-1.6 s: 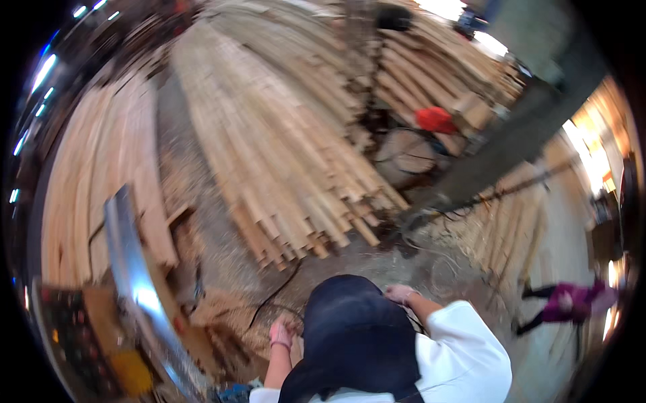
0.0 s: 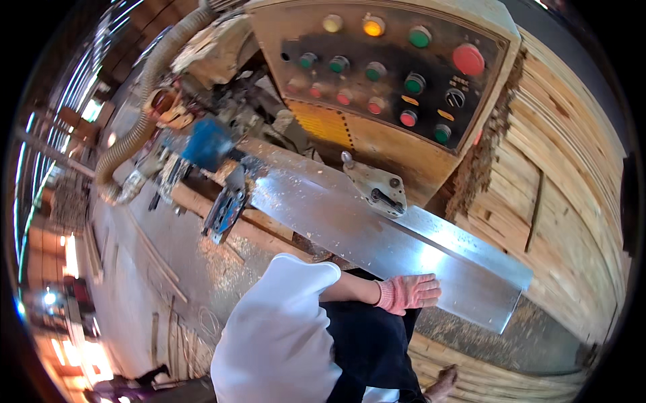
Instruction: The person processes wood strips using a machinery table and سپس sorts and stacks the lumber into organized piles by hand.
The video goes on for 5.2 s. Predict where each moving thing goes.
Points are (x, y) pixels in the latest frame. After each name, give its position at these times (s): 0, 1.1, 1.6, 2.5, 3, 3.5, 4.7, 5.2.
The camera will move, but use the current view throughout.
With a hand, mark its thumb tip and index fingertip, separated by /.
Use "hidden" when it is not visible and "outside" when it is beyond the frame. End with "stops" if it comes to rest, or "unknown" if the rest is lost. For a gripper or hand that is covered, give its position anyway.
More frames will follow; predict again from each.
wooden-handled brush: hidden (178, 99) (178, 99) (167, 82) (262, 148) (240, 121) hidden hidden
left hand: (412, 317)/(437, 299) (215, 211)/(216, 215) (216, 210)/(213, 215) (212, 214)/(210, 216) (212, 214)/(210, 215) (212, 217)/(210, 217) (278, 177)/(270, 165) (511, 252)/(507, 239)
right hand: (449, 370)/(451, 365) (253, 131)/(253, 128) unknown

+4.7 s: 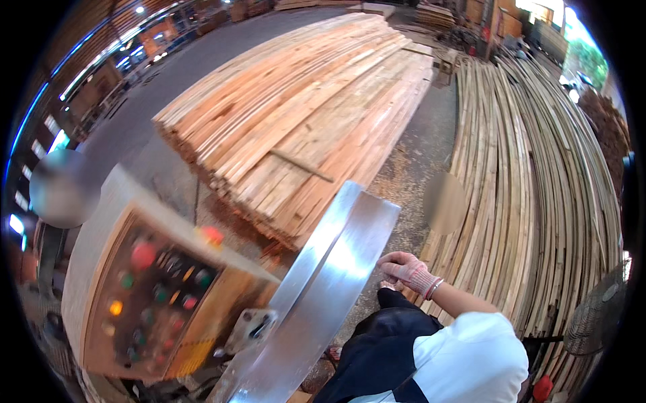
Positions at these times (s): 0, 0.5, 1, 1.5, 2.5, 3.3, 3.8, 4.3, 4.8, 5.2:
long pale wood strip: hidden hidden hidden hidden (386, 59) (381, 63) (399, 59) (412, 61) (435, 72) (442, 62)
left hand: (225, 398)/(215, 400) (329, 200)/(318, 202) (334, 197)/(329, 213) (379, 119)/(372, 125) (398, 75)/(398, 77) (421, 76)/(422, 80) (401, 71)/(400, 70) (418, 75)/(415, 71) (428, 78)/(426, 78) (435, 73)/(434, 75)
right hand: (383, 270)/(379, 267) (443, 217)/(438, 218) (457, 178)/(454, 180) (486, 202)/(486, 204) (436, 80)/(435, 83) (407, 56)/(402, 53) (437, 54)/(433, 54) (445, 59)/(439, 58) (441, 65)/(436, 62) (445, 56)/(444, 59)

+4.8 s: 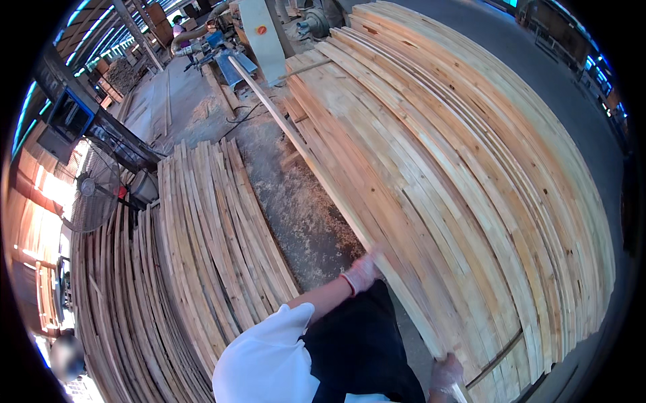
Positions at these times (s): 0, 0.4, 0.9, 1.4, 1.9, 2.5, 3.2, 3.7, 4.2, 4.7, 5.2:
long pale wood strip: (335, 196) (316, 182) (292, 129) (278, 109) (260, 66) (260, 66) hidden hidden hidden hidden hidden
long pale wood strip: hidden hidden hidden (444, 213) (457, 191) (362, 157) (314, 168) (317, 181) (312, 169) (314, 169) (322, 173)
left hand: (384, 252)/(395, 258) (370, 246)/(374, 253) (364, 263)/(372, 266) (317, 184)/(323, 189) (321, 209)/(327, 213) (385, 221)/(390, 228) (355, 219)/(360, 222) (376, 277)/(379, 280) (350, 232)/(359, 234) (334, 191)/(338, 195) (377, 266)/(385, 270)
right hand: (434, 362)/(448, 356) (435, 370)/(435, 367) (363, 241)/(372, 245) (442, 256)/(449, 258) (501, 268)/(502, 267) (403, 343)/(403, 342) (409, 341)/(426, 334) (453, 378)/(460, 377) (462, 380)/(466, 379) (457, 352)/(449, 352) (430, 294)/(431, 292)

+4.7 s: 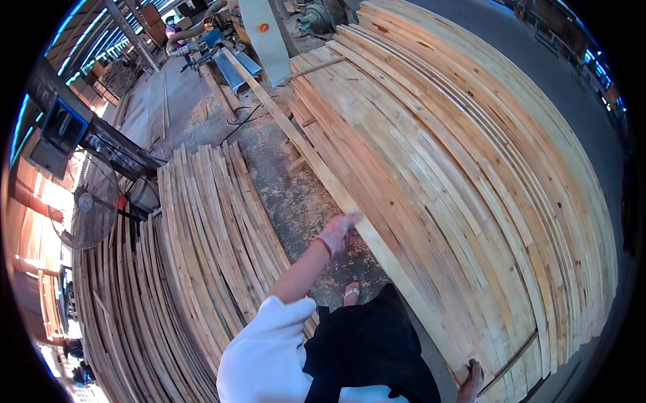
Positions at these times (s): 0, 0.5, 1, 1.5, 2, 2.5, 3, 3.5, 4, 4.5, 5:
long pale wood strip: (338, 191) (346, 195) (292, 138) (239, 60) (239, 60) (239, 60) (239, 60) hidden hidden hidden hidden
long pale wood strip: hidden hidden (503, 214) (502, 215) (477, 190) (381, 172) (331, 179) (345, 207) (320, 160) (314, 136) (299, 108)
long pale wood strip: hidden hidden hidden hidden hidden hidden hidden hidden hidden (483, 165) (514, 195)
left hand: (361, 215)/(363, 217) (408, 292)/(413, 294) (365, 222)/(368, 227) (329, 241)/(330, 243) (360, 257)/(356, 264) (403, 256)/(407, 259) (381, 260)/(385, 260) (415, 312)/(417, 315) (340, 190)/(347, 194) (377, 250)/(382, 260) (329, 192)/(339, 194)
right hand: (478, 363)/(470, 363) (456, 314)/(455, 311) (418, 321)/(414, 320) (515, 282)/(519, 281) (514, 285)/(513, 287) (414, 367)/(419, 361) (428, 383)/(440, 375) (425, 339)/(441, 322) (437, 314)/(434, 321) (376, 216)/(383, 209) (526, 232)/(534, 227)

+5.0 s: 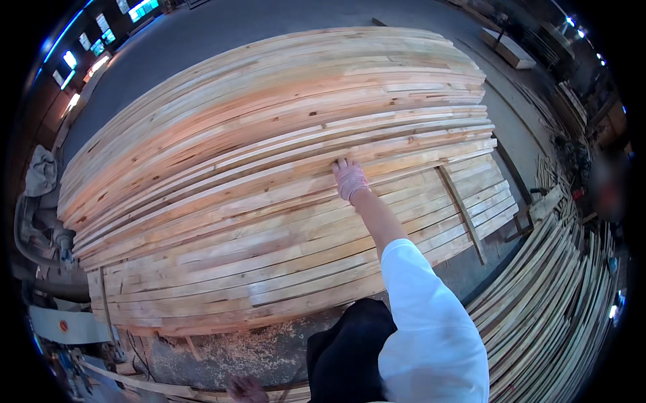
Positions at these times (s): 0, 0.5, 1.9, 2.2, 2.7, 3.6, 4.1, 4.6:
long pale wood strip: (288, 188) (242, 241) outside outside outside (162, 388) (101, 373) (101, 373)
long pale wood strip: hidden hidden hidden hidden hidden (287, 192) (298, 247) (230, 331)
left hand: (225, 384)/(229, 377) (257, 349)/(262, 344) (346, 351)/(352, 345) (302, 384)/(307, 376) (226, 382)/(231, 372) (221, 390)/(226, 382) (250, 358)/(255, 356) (270, 346)/(281, 340)
right hand: (338, 178)/(338, 163) (358, 218)/(359, 217) (374, 341)/(367, 324) (446, 307)/(456, 297) (320, 375)/(334, 358) (341, 185)/(341, 181) (360, 244)/(363, 240) (436, 361)/(440, 346)

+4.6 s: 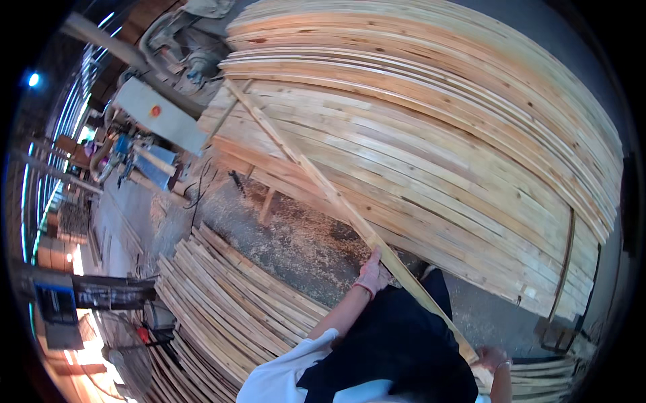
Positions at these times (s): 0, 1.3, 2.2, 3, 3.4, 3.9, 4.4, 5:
long pale wood strip: (348, 210) (364, 274) (350, 266) (347, 264) (353, 268) (351, 267) (342, 266) (287, 252)
left hand: (376, 247)/(388, 248) (413, 294)/(414, 289) (388, 286)/(390, 289) (378, 286)/(390, 281) (364, 285)/(386, 275) (365, 282)/(384, 274) (377, 284)/(383, 278) (293, 258)/(316, 254)
right hand: (471, 367)/(479, 359) (459, 307)/(462, 286) (561, 327)/(558, 328) (565, 329)/(559, 324) (568, 329)/(564, 322) (566, 328)/(559, 324) (558, 325)/(547, 332) (516, 308)/(509, 310)

